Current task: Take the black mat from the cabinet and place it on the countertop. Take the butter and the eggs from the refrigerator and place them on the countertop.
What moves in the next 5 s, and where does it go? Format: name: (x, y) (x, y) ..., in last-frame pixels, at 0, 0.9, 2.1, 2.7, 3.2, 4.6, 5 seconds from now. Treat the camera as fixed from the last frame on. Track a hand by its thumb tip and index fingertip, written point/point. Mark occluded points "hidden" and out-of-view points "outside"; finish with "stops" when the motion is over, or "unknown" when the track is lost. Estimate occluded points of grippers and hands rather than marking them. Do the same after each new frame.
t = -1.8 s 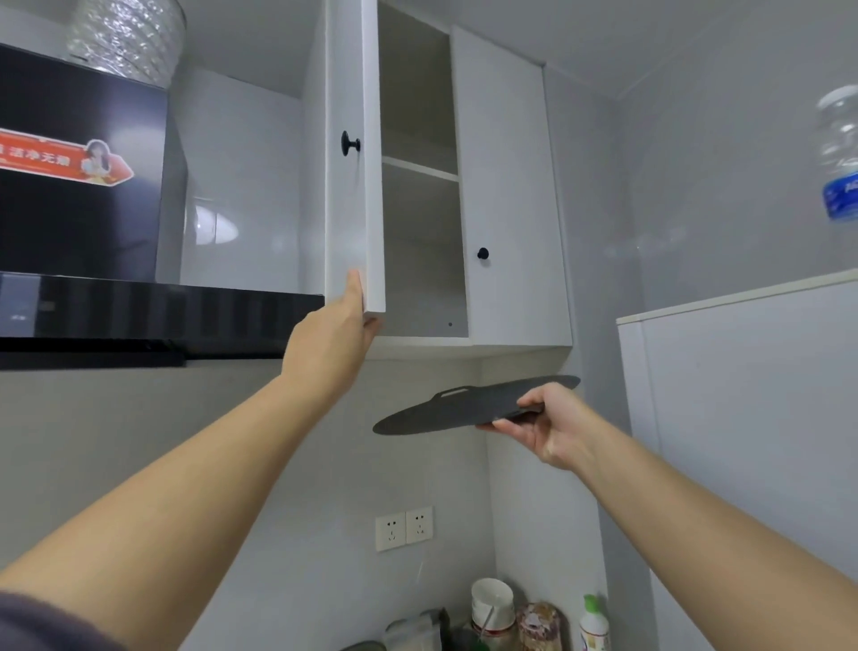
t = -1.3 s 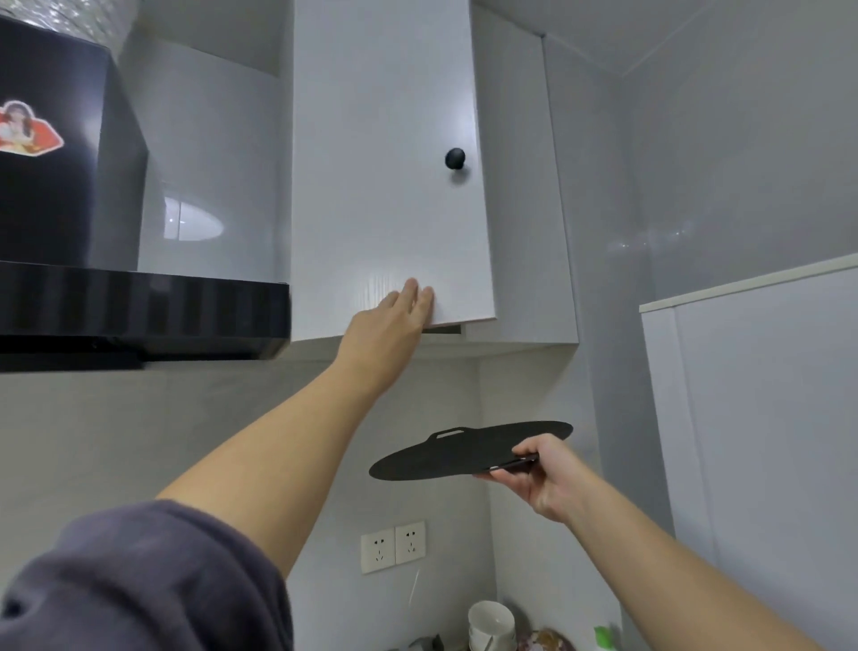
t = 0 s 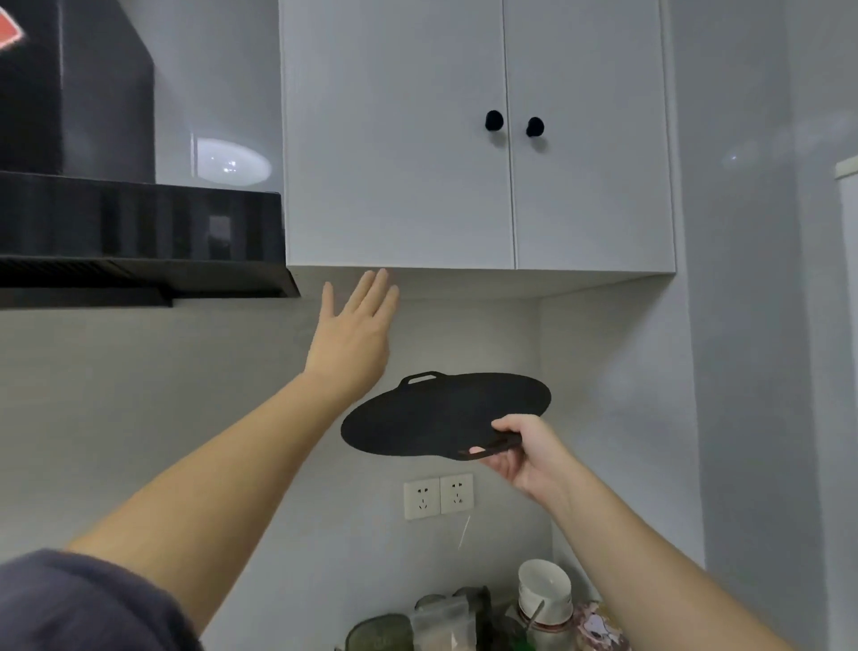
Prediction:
round black griddle mat: (445, 415) outside outside outside outside hidden hidden
left hand: (378, 331)/(391, 282) outside unknown
right hand: (490, 430)/(478, 424) outside outside outside outside outside outside

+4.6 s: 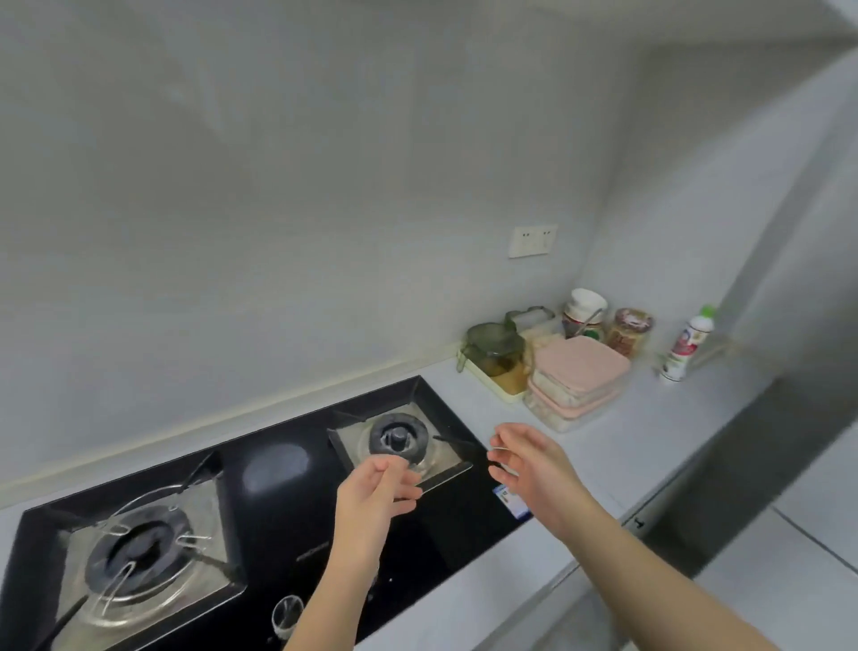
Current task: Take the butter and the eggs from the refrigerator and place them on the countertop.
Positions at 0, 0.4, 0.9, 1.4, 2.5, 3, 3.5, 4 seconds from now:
white refrigerator door: (827, 490) (827, 490) (827, 490) outside outside outside hidden hidden
left hand: (402, 463)/(411, 469) (579, 410)/(586, 414) (807, 423)/(815, 425) outside outside outside unknown
right hand: (499, 432)/(493, 433) (697, 387)/(691, 391) outside outside outside outside unknown

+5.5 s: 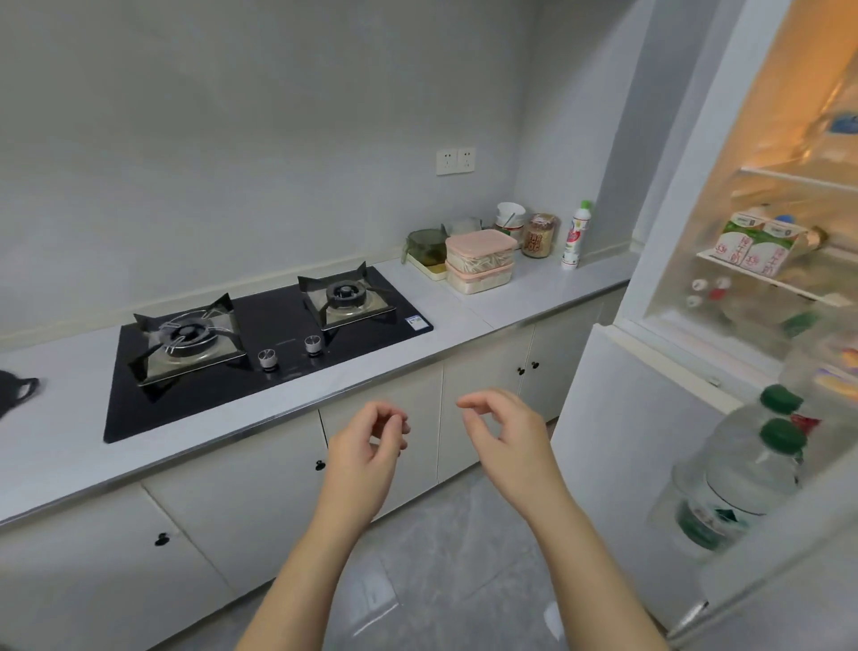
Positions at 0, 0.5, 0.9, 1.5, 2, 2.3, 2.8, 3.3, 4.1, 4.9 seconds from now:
gold and blue butter packet: hidden hidden hidden hidden (857, 325) (857, 325) (857, 325) outside outside outside
gold and blue butter packet: hidden hidden hidden hidden hidden (837, 323) (837, 323) (854, 345) outside outside
left hand: (395, 421)/(406, 427) (410, 347)/(418, 345) (472, 266)/(479, 264) (637, 217)/(640, 215) (823, 198)/(825, 196) outside outside (844, 340)/outside outside outside
right hand: (469, 412)/(454, 407) (460, 345)/(450, 340) (518, 267)/(509, 262) (682, 219)/(673, 207) (855, 201)/(847, 189) outside outside outside (850, 368)/outside outside

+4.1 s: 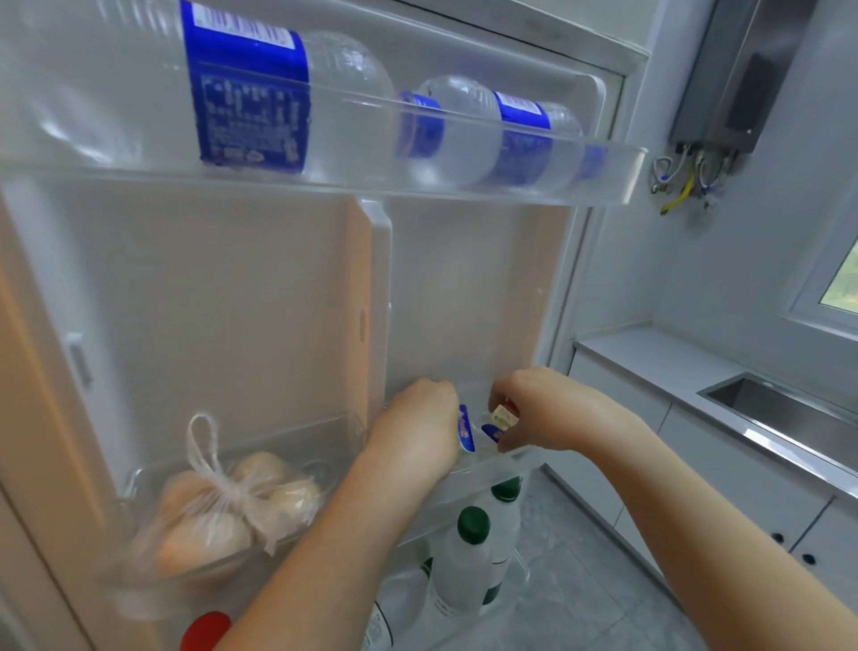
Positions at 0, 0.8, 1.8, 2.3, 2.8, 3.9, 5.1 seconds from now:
gold and blue butter packet: (463, 430) (286, 347) hidden hidden outside outside outside
gold and blue butter packet: (500, 423) (421, 357) hidden hidden hidden outside outside
left hand: (436, 434)/(439, 418) (295, 360)/(313, 362) unknown
right hand: (494, 436)/(488, 402) (407, 363)/(399, 337) unknown

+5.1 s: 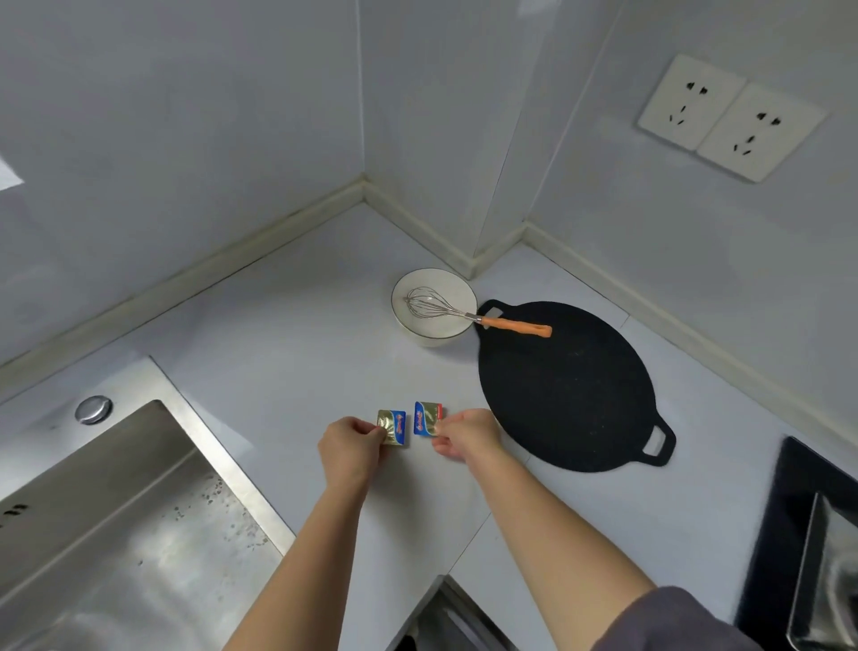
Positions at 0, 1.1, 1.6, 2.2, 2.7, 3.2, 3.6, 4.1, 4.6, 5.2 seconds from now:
gold and blue butter packet: (391, 428) (525, 614) hidden hidden hidden hidden hidden hidden hidden hidden
gold and blue butter packet: (429, 419) (567, 604) hidden hidden hidden hidden hidden hidden hidden hidden
left hand: (376, 434)/(380, 434) outside unknown
right hand: (435, 429)/(438, 427) outside unknown

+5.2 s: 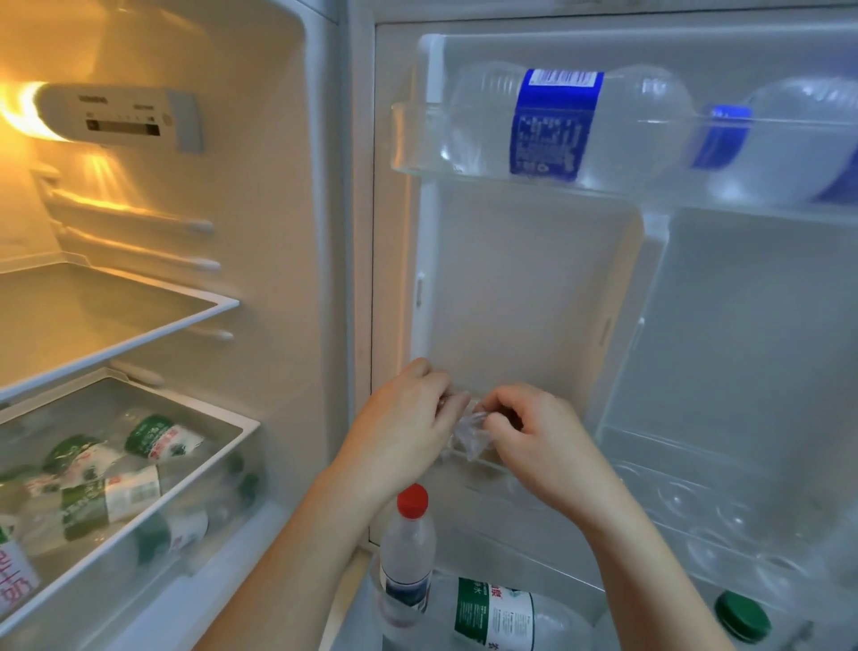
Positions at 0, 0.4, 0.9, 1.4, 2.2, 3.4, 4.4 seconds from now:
left hand: (467, 385)/(449, 410) (465, 416)/(438, 424) (467, 396)/(433, 436) (436, 370)/(413, 407) (371, 441)/(383, 450) (434, 404)/(411, 413) (451, 444)/(442, 408)
right hand: (489, 414)/(479, 428) (506, 419)/(505, 438) (499, 382)/(525, 434) (519, 374)/(532, 432) (545, 514)/(579, 548) (517, 445)/(560, 484) (478, 443)/(452, 445)

